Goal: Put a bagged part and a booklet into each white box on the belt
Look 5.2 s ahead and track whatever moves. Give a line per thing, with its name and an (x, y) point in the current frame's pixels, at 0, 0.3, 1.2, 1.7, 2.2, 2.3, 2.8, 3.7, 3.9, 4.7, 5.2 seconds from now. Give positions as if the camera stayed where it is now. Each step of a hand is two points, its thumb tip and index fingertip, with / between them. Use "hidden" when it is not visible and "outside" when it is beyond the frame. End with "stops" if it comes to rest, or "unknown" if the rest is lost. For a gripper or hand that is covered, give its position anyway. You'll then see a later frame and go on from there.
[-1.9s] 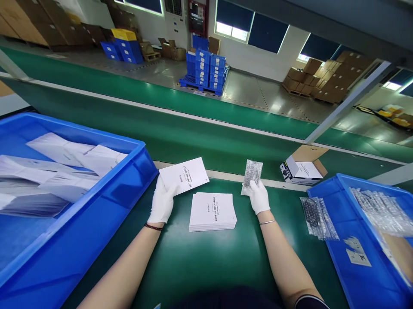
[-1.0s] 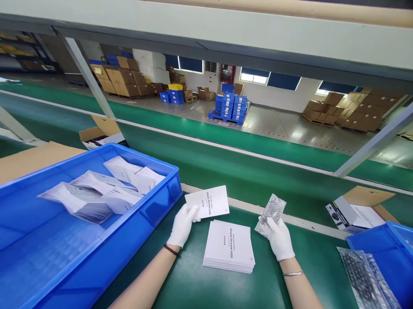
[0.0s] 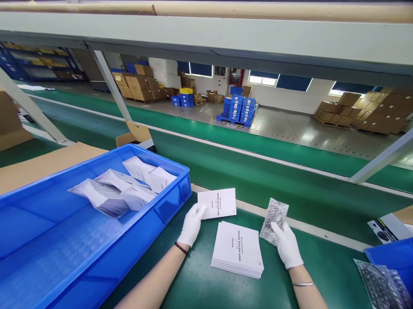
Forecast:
part in bubble bag: (275, 219) (274, 219) (274, 220) (272, 219) (273, 220) (273, 220) (272, 221) (271, 217) (271, 219) (208, 164) (214, 172)

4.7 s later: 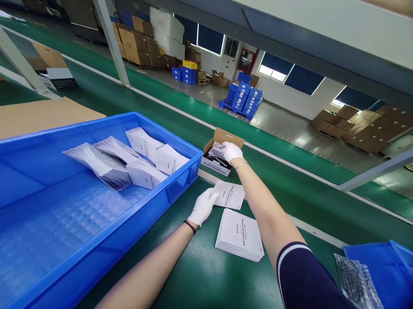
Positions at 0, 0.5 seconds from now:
part in bubble bag: (217, 151) (221, 160)
right hand: (224, 149)/(223, 147) (224, 163)/(222, 159)

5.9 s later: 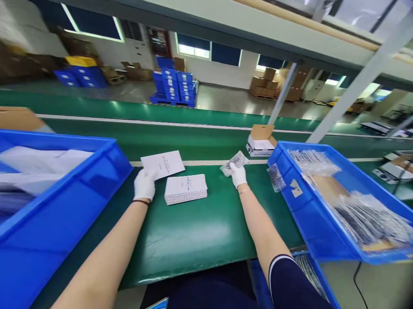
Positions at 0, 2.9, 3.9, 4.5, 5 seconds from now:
white booklet: (163, 164) (173, 162) stops
part in bubble bag: (235, 163) hidden (204, 151) (146, 144) (151, 145)
left hand: (154, 171)/(153, 170) (157, 165)/(161, 169) (160, 167)/(164, 167) (162, 168)/(167, 166) (158, 166)/(159, 161)

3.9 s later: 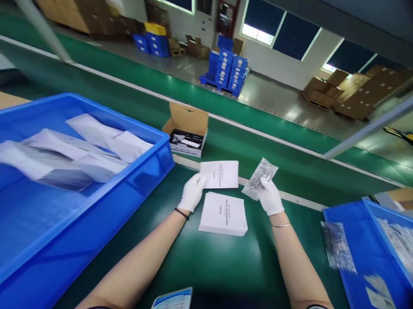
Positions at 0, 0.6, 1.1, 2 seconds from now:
white booklet: (219, 174) (218, 177) (217, 175) (230, 153)
part in bubble bag: (260, 178) (195, 139) (200, 145) hidden
left hand: (205, 177)/(207, 176) (206, 178)/(211, 175) (203, 175)/(204, 166) (203, 172)/(205, 167)
right hand: (260, 175)/(258, 168) (197, 134)/(196, 135) (201, 149)/(199, 146) (224, 190)/(235, 176)

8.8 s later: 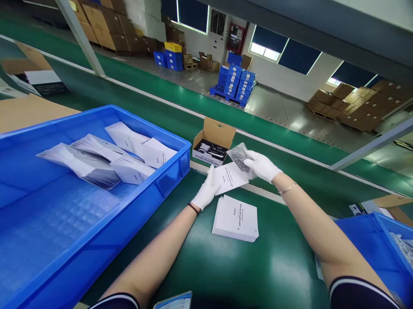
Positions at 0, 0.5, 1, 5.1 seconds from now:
white booklet: (230, 178) (229, 181) (226, 176) (343, 196)
part in bubble bag: (241, 159) (217, 153) (230, 159) hidden
white booklet: (236, 217) (236, 217) (236, 217) (239, 187)
left hand: (224, 182)/(212, 166) (225, 187)/(212, 168) (220, 178)/(213, 167) (233, 187)/(227, 184)
right hand: (246, 160)/(242, 154) (219, 151)/(220, 147) unknown

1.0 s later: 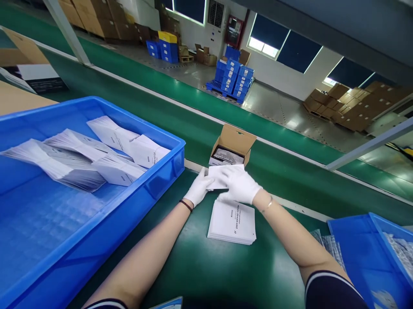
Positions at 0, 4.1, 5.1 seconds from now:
white booklet: (223, 176) (343, 197) (343, 197)
white booklet: (233, 221) (236, 187) (227, 179)
part in bubble bag: hidden (223, 180) (258, 179)
left hand: (217, 177)/(209, 166) (230, 188)/(224, 184) (219, 182)/(210, 164)

